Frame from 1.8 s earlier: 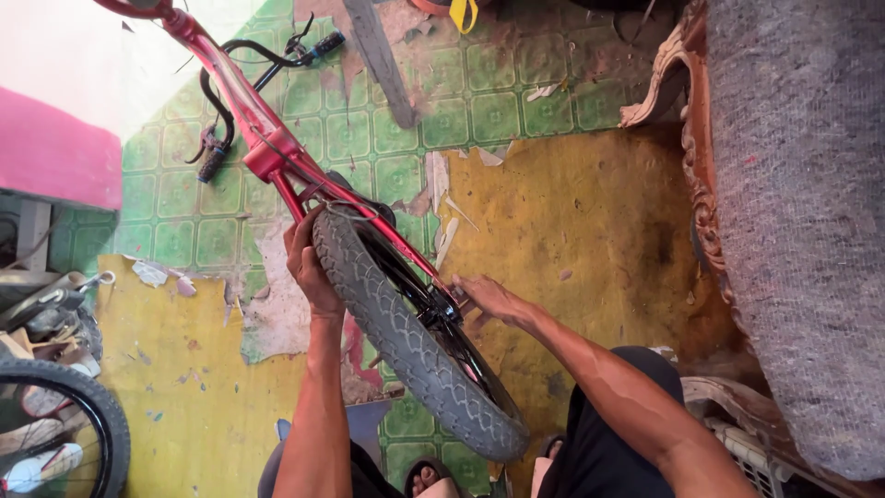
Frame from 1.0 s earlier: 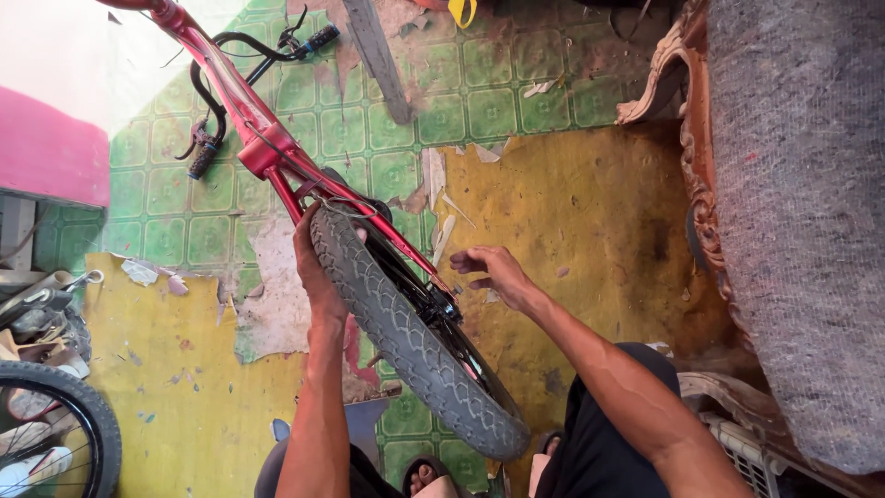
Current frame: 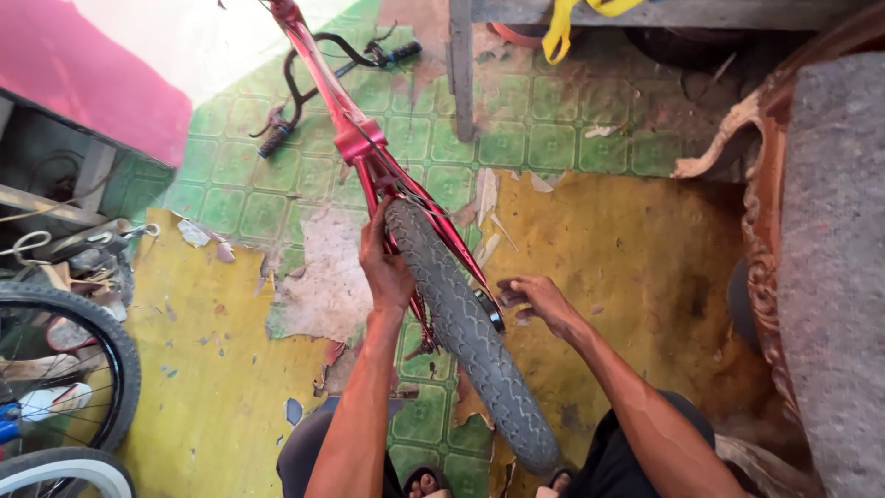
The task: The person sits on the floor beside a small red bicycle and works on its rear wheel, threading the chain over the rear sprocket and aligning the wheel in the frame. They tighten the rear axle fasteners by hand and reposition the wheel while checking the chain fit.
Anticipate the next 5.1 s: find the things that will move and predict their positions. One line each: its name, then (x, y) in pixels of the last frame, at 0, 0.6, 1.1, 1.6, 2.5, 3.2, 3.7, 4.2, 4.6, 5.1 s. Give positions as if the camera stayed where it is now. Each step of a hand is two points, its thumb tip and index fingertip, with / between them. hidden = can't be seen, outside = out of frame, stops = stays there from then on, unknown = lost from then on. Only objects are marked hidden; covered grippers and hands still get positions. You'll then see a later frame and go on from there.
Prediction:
small red bicycle: (404, 214) (413, 205) (414, 198) (417, 198) (408, 196) (398, 200) (399, 196) (394, 195) (393, 195) (387, 194)
left hand: (406, 237)/(387, 200) (427, 215)/(396, 184) (432, 205)/(397, 177) (436, 205)/(402, 176) (428, 204)/(395, 175) (420, 207)/(382, 178) (417, 205)/(381, 175) (413, 204)/(377, 173) (411, 203)/(375, 173) (405, 199)/(371, 172)
right hand: (511, 282)/(496, 284) (504, 283)/(487, 275) (507, 282)/(487, 273) (511, 283)/(493, 276) (524, 269)/(511, 256) (492, 286)/(510, 270) (465, 252)/(483, 236) (470, 241)/(472, 232) (496, 267)/(491, 259) (485, 280)/(477, 273)

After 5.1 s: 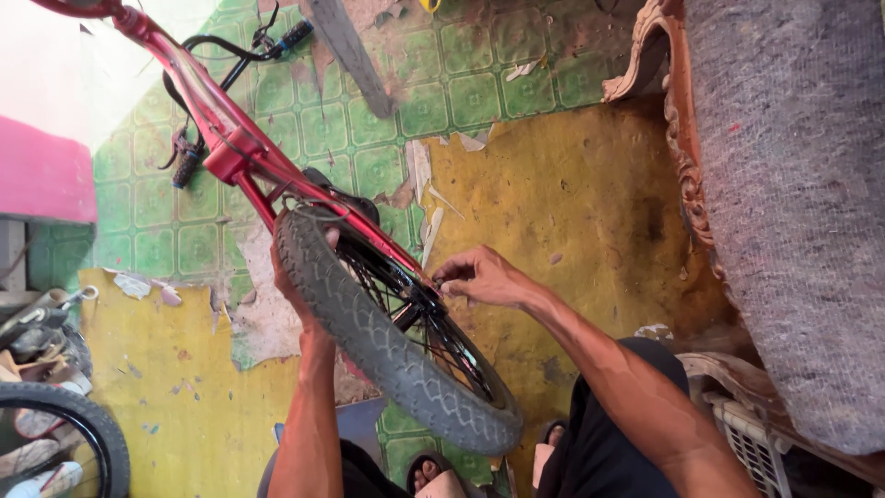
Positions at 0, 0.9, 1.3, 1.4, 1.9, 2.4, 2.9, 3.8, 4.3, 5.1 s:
small red bicycle: (310, 231) (315, 216) (319, 215) (319, 214) (323, 212) (323, 215) (321, 215) (318, 220) stops
left hand: (331, 232)/(285, 212) (342, 274)/(306, 255) (345, 271)/(311, 253) (344, 271)/(312, 253) (347, 271)/(317, 253) (347, 270)/(323, 254) (335, 233)/(313, 220) (333, 238)/(297, 216) (282, 248)/(289, 214) (331, 241)/(284, 218)
right hand: (444, 288)/(435, 281) (441, 290)/(436, 282) (446, 285)/(438, 278) (446, 283)/(440, 276) (449, 282)/(444, 276) (448, 283)/(445, 274) (449, 282)/(444, 274) (445, 265)/(439, 260) (447, 274)/(458, 284) (445, 275)/(466, 289)

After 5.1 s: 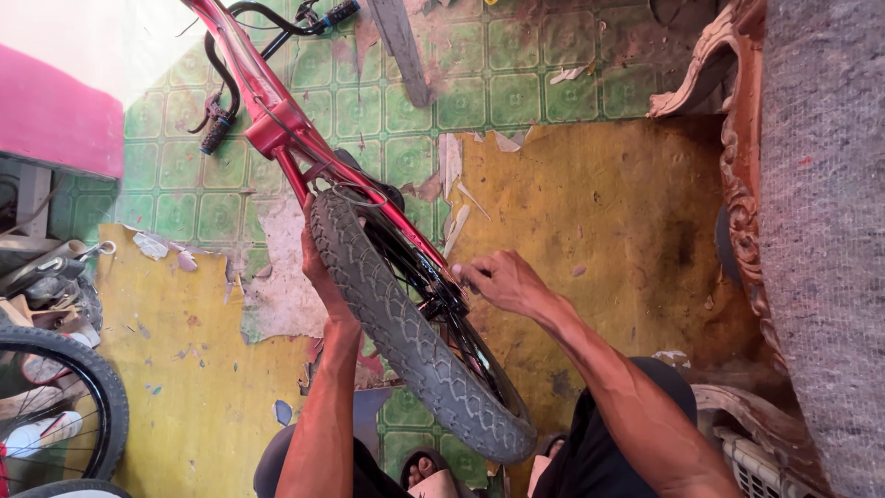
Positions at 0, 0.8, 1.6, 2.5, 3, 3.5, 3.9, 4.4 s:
left hand: (352, 226)/(309, 198) (343, 228)/(312, 198) (319, 227)/(320, 193) (355, 233)/(319, 194) (364, 226)/(322, 191) (362, 226)/(322, 193) (347, 229)/(322, 196) (346, 228)/(315, 194)
right hand: (460, 272)/(480, 289) (468, 259)/(473, 284) (467, 270)/(483, 285) (482, 270)/(477, 277) (487, 269)/(487, 272) (477, 267)/(485, 281) (477, 281)/(477, 282) (470, 277)/(472, 280)

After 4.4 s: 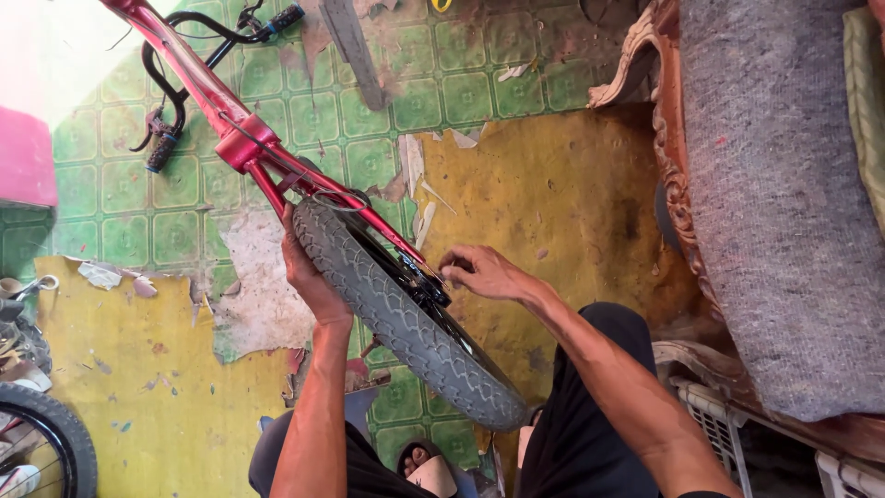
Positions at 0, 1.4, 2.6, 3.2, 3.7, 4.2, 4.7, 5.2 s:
bicycle chain: (372, 324) (372, 324) (372, 324) (372, 324) (358, 325) (319, 387) (340, 374) (351, 352)
left hand: (320, 234)/(286, 204) (325, 236)/(283, 204) (370, 318)/(374, 326) (375, 312)/(386, 312) (379, 313)/(376, 305) (391, 366)/(389, 356) (375, 356)/(385, 349) (351, 256)/(362, 262)
right hand: (444, 270)/(445, 272) (437, 268)/(449, 278) (437, 254)/(450, 255) (444, 225)/(448, 225) (382, 293)/(383, 256) (404, 397)/(380, 354) (403, 364)/(400, 353) (413, 365)/(410, 353)

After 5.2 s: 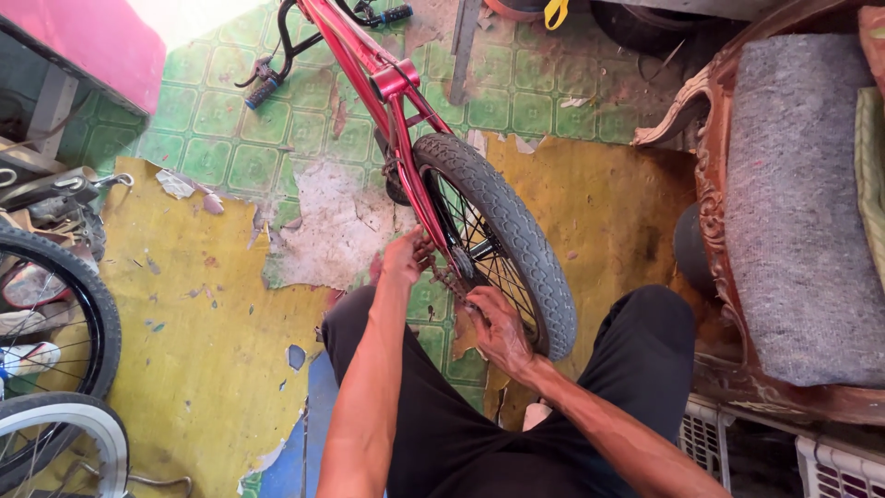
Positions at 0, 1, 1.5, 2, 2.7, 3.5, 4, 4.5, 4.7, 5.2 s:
bicycle chain: (441, 271) (424, 226) (417, 218) (410, 215) (394, 228) (406, 222) (425, 234) stops
left hand: (421, 215)/(427, 223) (392, 175)/(398, 159) (388, 153)/(396, 142) (401, 143)/(408, 139) (371, 170)/(363, 179) (367, 160)/(380, 165) (401, 168)/(411, 171) (412, 171)/(422, 170) (414, 172)/(418, 178) (413, 176)/(411, 183)
right hand: (470, 310)/(469, 299) (487, 290)/(488, 275) (485, 278)/(479, 264) (477, 283)/(481, 266) (463, 201)/(491, 123) (472, 207)/(487, 142) (475, 211)/(493, 146) (477, 212)/(497, 149) (481, 215)/(502, 152) (482, 215)/(504, 153)

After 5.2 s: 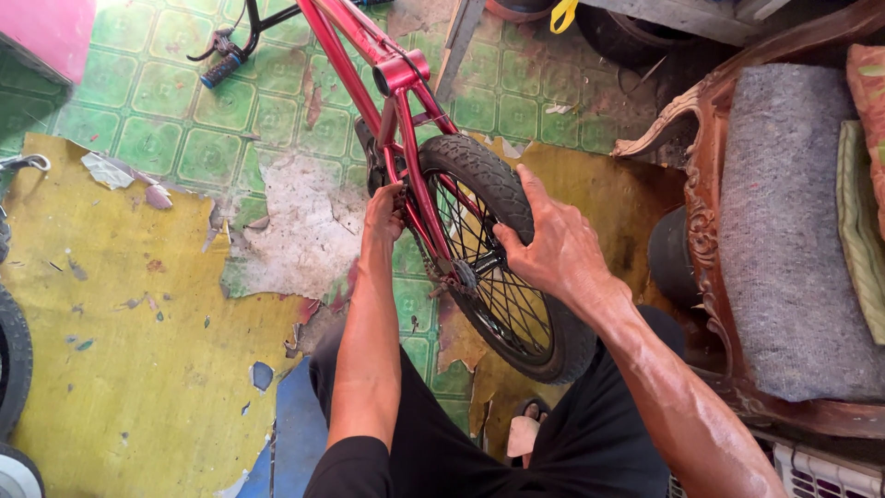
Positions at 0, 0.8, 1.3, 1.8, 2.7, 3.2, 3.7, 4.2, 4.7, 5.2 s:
bicycle chain: (419, 246) (422, 274) (421, 255) (409, 226) (390, 184) (385, 143) (387, 121) (387, 125) (390, 143) (391, 144)
left hand: (401, 175)/(399, 184) (408, 203)/(400, 208) (415, 213)/(413, 221) (392, 222)/(399, 182) (366, 105)/(366, 84) (335, 68)/(359, 72) (357, 47)/(359, 68) (360, 58)/(369, 81) (356, 126)/(379, 135) (405, 164)/(411, 164)
right hand: (502, 230)/(526, 163) (502, 229)/(527, 161) (495, 227)/(520, 157) (484, 229)/(509, 161) (483, 229)/(509, 162) (482, 226)/(509, 160) (483, 225)/(511, 160) (485, 228)/(510, 164) (484, 225)/(509, 161) (493, 224)/(516, 158)

